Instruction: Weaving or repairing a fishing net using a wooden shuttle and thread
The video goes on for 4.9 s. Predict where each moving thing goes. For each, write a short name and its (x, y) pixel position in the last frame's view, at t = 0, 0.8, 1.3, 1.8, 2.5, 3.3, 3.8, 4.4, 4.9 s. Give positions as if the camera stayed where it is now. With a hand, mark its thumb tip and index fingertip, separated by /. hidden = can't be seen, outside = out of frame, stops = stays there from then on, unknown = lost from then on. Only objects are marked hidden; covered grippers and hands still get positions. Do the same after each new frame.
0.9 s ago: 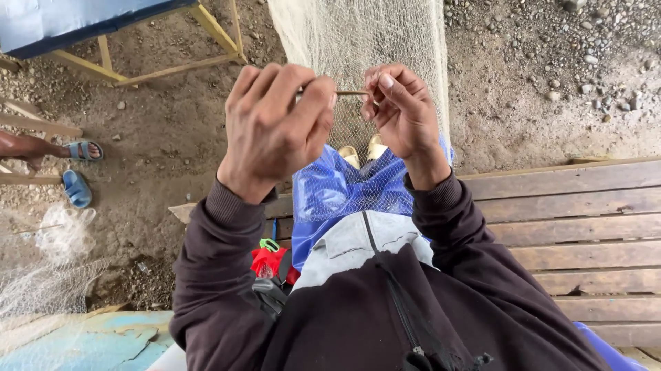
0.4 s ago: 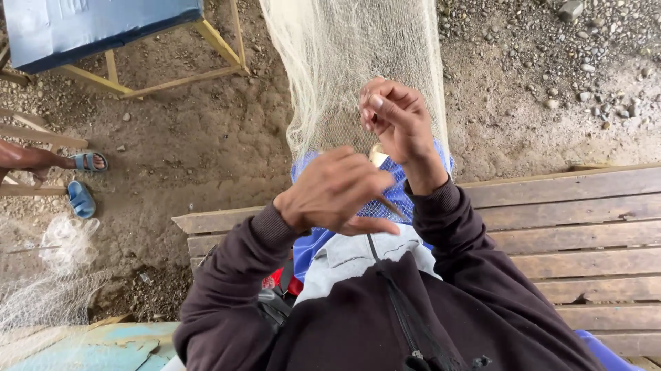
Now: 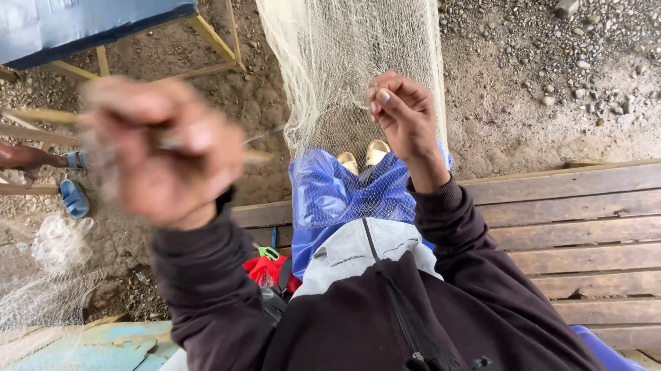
wooden netting shuttle with thread: (145, 135) (324, 267) hidden hidden (314, 114) (342, 116) (334, 122) (323, 131) (337, 125)
white fishing net: (356, 80) (328, 103) (338, 100) (337, 107) (350, 88) (355, 73) (350, 86) (350, 77) (349, 76)
left hand: (114, 129)/(171, 122) (335, 260)/(349, 249) (359, 250)/(377, 245) (241, 166)/(246, 159) (344, 106)/(335, 109) (375, 111)/(367, 94) (333, 157)/(359, 148) (360, 127)/(364, 120) (381, 133)/(373, 131)
right hand: (380, 95)/(378, 98) (350, 114)/(354, 118) (355, 119)/(359, 99) (394, 106)/(379, 114) (379, 110)/(364, 117) (379, 118)/(364, 123) (378, 94)/(359, 97) (380, 98)/(364, 99) (380, 102)/(366, 101)

